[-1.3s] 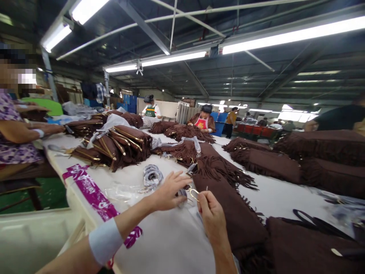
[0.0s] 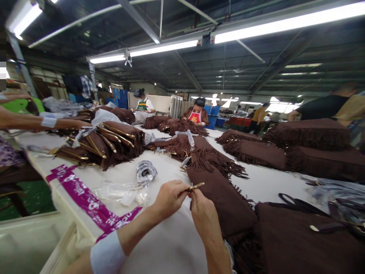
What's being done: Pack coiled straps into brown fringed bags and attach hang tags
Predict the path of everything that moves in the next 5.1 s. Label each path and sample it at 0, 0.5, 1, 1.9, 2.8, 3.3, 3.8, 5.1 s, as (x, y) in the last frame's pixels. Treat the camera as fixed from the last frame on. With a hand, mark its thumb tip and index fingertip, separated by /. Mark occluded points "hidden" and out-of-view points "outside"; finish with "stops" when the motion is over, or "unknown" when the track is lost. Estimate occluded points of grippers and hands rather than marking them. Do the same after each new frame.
brown fringed bag: (224, 202) (224, 202) (224, 202) (224, 202) (211, 177) (214, 182) (200, 184) (195, 192)
coiled strap in grey wrap: (185, 191) (184, 186) (184, 191) (179, 209) (210, 252) (197, 246) (190, 238) (200, 238)
thin plastic loop fastener: hidden hidden hidden (203, 183) (230, 186) (219, 188) (206, 188) (225, 196)
left hand: (189, 192)/(192, 196) (188, 187)/(190, 190) (193, 191)/(197, 195) (203, 174)/(205, 178) (187, 153)/(186, 155) (187, 155)/(189, 155) (198, 198)/(196, 194) (181, 210)/(187, 214)
right hand: (194, 195)/(189, 197) (196, 197)/(193, 206) (195, 196)/(192, 197) (209, 188)/(204, 188) (228, 193)/(228, 196) (218, 193)/(216, 196) (206, 193)/(206, 198) (232, 201)/(230, 204)

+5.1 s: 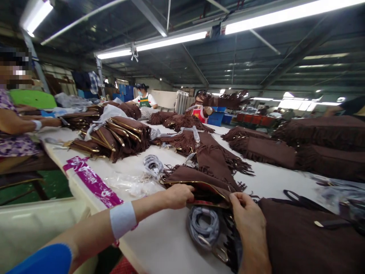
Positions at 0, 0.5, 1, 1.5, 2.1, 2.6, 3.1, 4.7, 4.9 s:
left hand: (186, 201)/(192, 206) (201, 199)/(208, 194) (213, 201)/(220, 201) (224, 214)/(231, 211) (218, 207)/(226, 199) (222, 209)/(232, 203) unknown
right hand: (237, 195)/(235, 197) (221, 198)/(219, 204) (229, 200)/(227, 205) (236, 204)/(235, 209) (231, 205)/(227, 210) (237, 207)/(231, 210) (236, 207)/(231, 210) (228, 203)/(226, 204) (225, 202)/(223, 203)

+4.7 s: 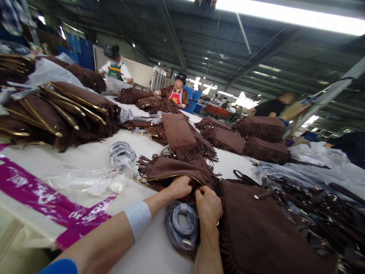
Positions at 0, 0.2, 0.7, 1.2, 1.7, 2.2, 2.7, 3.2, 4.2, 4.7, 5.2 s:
thin plastic loop fastener: hidden hidden hidden (204, 177) (209, 195) (195, 191) hidden hidden (197, 181) stops
left hand: (190, 189)/(196, 188) (189, 187)/(195, 188) (186, 188)/(194, 185) (198, 178)/(200, 179) (193, 183)/(196, 180) (191, 185)/(194, 184) (188, 186)/(189, 190) (188, 184)/(190, 184) (196, 171)/(191, 171) (202, 180)/(199, 176) (201, 181)/(197, 176)
right hand: (200, 190)/(197, 191) (198, 190)/(196, 191) (196, 190)/(193, 190) (209, 177)/(207, 176) (225, 183)/(224, 183) (202, 198)/(194, 191) (200, 200)/(195, 197) (201, 200)/(196, 201) (201, 180)/(199, 184) (204, 178)/(200, 181) (200, 180)/(196, 182)

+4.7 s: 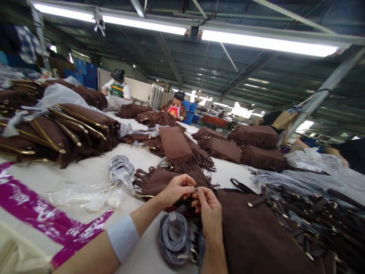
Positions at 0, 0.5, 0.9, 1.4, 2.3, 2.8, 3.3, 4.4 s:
brown fringed bag: (171, 186) (171, 186) (171, 186) (171, 186) (180, 191) (182, 200) (169, 206) (171, 213)
coiled strap in grey wrap: (174, 238) (174, 238) (174, 238) (174, 238) (172, 235) (179, 221) hidden hidden
left hand: (196, 191)/(194, 187) (195, 191)/(191, 187) (193, 190)/(191, 186) (192, 190)/(189, 187) (169, 203)/(179, 191) (178, 186)/(179, 189) (131, 193)/(139, 195) (136, 215)/(141, 211)
right hand: (198, 189)/(196, 192) (195, 191)/(192, 193) (194, 190)/(192, 192) (194, 189)/(192, 192) (173, 254)/(174, 234) (182, 233)/(181, 220) (176, 233)/(173, 223) (138, 213)/(140, 195)

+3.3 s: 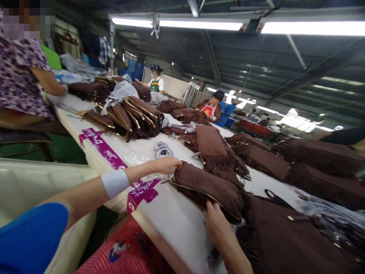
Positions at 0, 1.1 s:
left hand: (176, 169)/(180, 173) (184, 184)/(186, 183)
right hand: (208, 212)/(205, 205) (184, 183)/(184, 173)

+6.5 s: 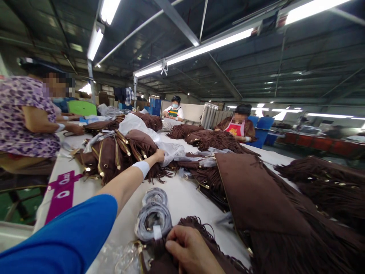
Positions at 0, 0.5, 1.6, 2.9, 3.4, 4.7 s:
brown fringed bag: (191, 255) (192, 258) (186, 263) hidden hidden outside

